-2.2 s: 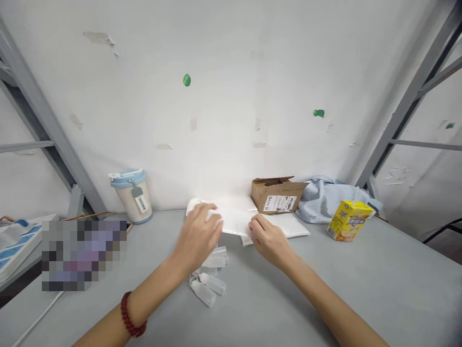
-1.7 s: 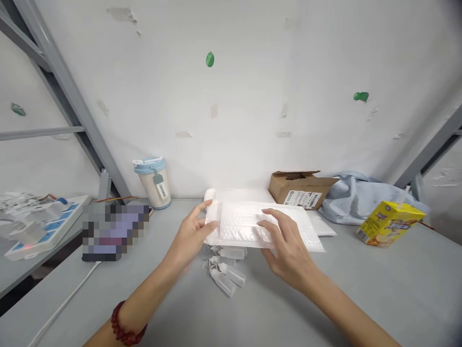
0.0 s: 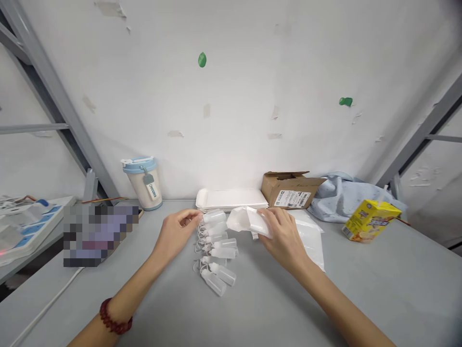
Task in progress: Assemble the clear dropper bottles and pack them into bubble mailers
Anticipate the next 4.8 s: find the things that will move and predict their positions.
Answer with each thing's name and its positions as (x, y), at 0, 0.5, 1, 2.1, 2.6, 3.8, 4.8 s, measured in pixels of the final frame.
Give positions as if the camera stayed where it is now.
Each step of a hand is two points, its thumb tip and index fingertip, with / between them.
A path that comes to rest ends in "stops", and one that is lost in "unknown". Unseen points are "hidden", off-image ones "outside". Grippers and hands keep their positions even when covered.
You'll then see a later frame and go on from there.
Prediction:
clear dropper bottle with key ring: (214, 217) (227, 226) hidden hidden hidden hidden hidden
clear dropper bottle with key ring: hidden hidden (215, 228) (215, 223) (230, 232) hidden hidden
clear dropper bottle with key ring: hidden hidden hidden hidden hidden (214, 218) (227, 229)
left hand: (202, 215)/(203, 218) (212, 222)/(215, 225) (209, 219)/(216, 213) (211, 223)/(209, 228) (219, 229)/(218, 235) (199, 218)/(203, 216) (217, 227)/(220, 232)

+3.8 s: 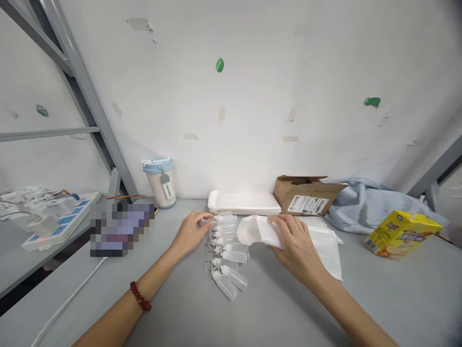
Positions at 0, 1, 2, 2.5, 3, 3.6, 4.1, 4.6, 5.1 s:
white bubble mailer: (292, 241) (289, 246) (261, 239) (256, 236) (263, 236) (264, 244) (262, 252) (302, 244) (303, 228)
clear dropper bottle with key ring: (226, 221) (239, 234) hidden hidden hidden hidden hidden hidden hidden
left hand: (211, 220)/(215, 218) (229, 231)/(233, 236) (235, 236)/(241, 232) (231, 234)/(227, 217) (237, 252)/(241, 229) (239, 252)/(252, 244) (243, 260)/(253, 250) (264, 240)/(252, 261) (270, 221)/(264, 236)
right hand: (275, 236)/(268, 222) (273, 240)/(266, 225) (272, 248)/(249, 234) (276, 243)/(254, 232) (275, 242)/(258, 231) (272, 251)/(254, 242) (273, 258)/(259, 257) (278, 235)/(274, 229) (287, 218)/(290, 217)

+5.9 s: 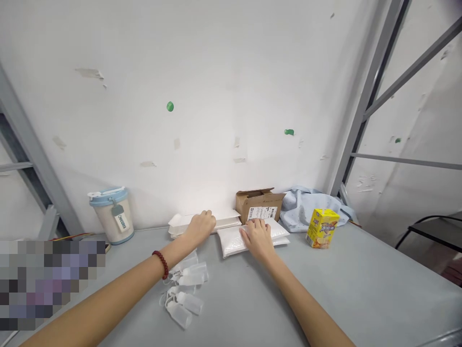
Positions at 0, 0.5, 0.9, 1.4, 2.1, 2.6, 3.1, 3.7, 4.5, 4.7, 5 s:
white bubble mailer: (205, 220) (202, 244) (207, 234) (222, 257) (219, 265) (237, 258) (241, 256) (241, 260) (238, 261) (237, 262) (232, 261)
clear dropper bottle with key ring: (191, 302) (191, 302) (191, 302) (191, 302) (191, 302) (191, 302) (188, 299) (180, 249) (191, 261) hidden hidden
left hand: (208, 224)/(210, 226) (180, 259)/(182, 252) (155, 235)/(170, 235) (183, 263)/(192, 251) (189, 261)/(179, 285) (166, 293)/(174, 292) (169, 300)/(173, 306) (174, 256)/(172, 263) (179, 265)/(186, 268) (179, 261)/(182, 258) (184, 259)/(182, 277)
right hand: (243, 227)/(246, 224) (232, 239)/(221, 234) (234, 241)/(217, 240) (207, 281)/(196, 249) (209, 278)/(194, 257) (217, 263)/(206, 246) (221, 259)/(210, 242) (218, 263)/(207, 246) (217, 266)/(203, 252) (218, 264)/(204, 250) (214, 264)/(203, 250)

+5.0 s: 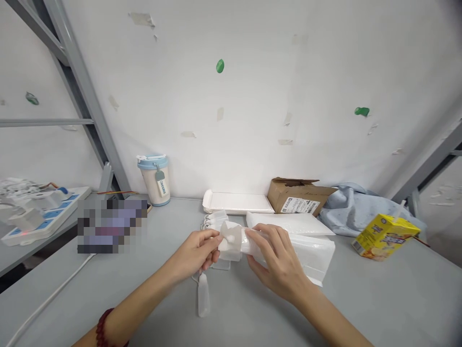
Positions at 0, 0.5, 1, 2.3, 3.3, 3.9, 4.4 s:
white bubble mailer: (279, 252) (274, 246) (266, 245) (281, 255) (284, 248) (286, 248) (279, 256)
clear dropper bottle with key ring: (203, 296) (203, 296) (203, 296) (226, 232) hidden hidden hidden
clear dropper bottle with key ring: (228, 255) (228, 255) (228, 255) (228, 255) (228, 255) (227, 260) (230, 241)
left hand: (226, 236)/(222, 253) (229, 243)/(217, 254) (234, 247)/(231, 251) (209, 224)/(208, 234) (212, 242)/(211, 250) (217, 254)/(207, 265) (220, 237)/(218, 245)
right hand: (255, 249)/(247, 233) (248, 256)/(244, 228) (255, 251)/(245, 234) (258, 248)/(248, 229) (263, 242)/(255, 224) (263, 243)/(254, 225) (259, 251)/(247, 233)

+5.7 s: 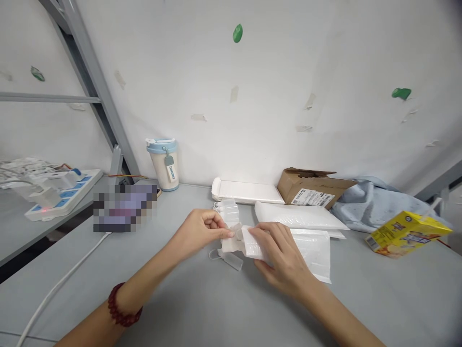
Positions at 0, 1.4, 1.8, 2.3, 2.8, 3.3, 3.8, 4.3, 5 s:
white bubble mailer: (282, 249) (271, 239) (270, 239) (286, 244) (300, 244) (316, 260) (322, 265) (318, 263) (337, 269)
left hand: (234, 234)/(223, 233) (234, 224)/(235, 225) (229, 216)/(226, 228) (229, 218)/(238, 217) (244, 241)/(251, 242) (265, 257)/(271, 253) (258, 268)/(265, 268) (254, 258)/(264, 260) (237, 201)/(241, 205)
right hand: (264, 251)/(249, 232) (269, 246)/(253, 218) (268, 243)/(249, 217) (264, 242)/(243, 226) (275, 238)/(262, 238) (273, 229)/(277, 243) (287, 235)/(290, 246) (291, 238)/(275, 242) (275, 226)/(274, 235)

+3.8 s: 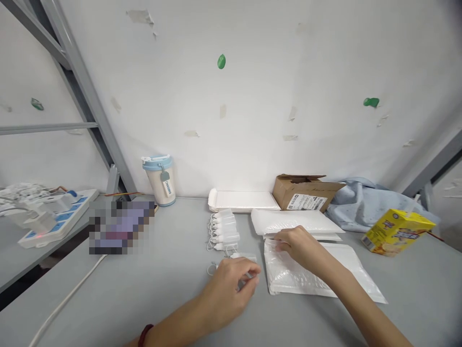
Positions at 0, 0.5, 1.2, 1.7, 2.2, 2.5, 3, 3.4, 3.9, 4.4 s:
white bubble mailer: (318, 270) (315, 268) (329, 272) stops
white bubble mailer: (243, 200) (243, 200) (243, 200) (243, 200) (246, 199) (248, 213) (259, 219) (270, 250) (282, 256) (304, 241)
left hand: (257, 278)/(266, 278) (253, 268)/(263, 270) (233, 211)/(238, 215) (242, 205)/(240, 199) (239, 203)/(240, 208) (243, 232)/(248, 238) (211, 217)/(213, 209) (233, 239)/(234, 238) (239, 245)/(236, 247) (220, 225)/(218, 229)
right hand: (285, 241)/(289, 253) (289, 244)/(275, 249) (272, 233)/(272, 243) (271, 232)/(271, 240) (275, 229)/(266, 224) (274, 232)/(260, 222) (280, 235)/(260, 218) (252, 265)/(242, 230) (256, 272)/(243, 234) (277, 235)/(269, 217)

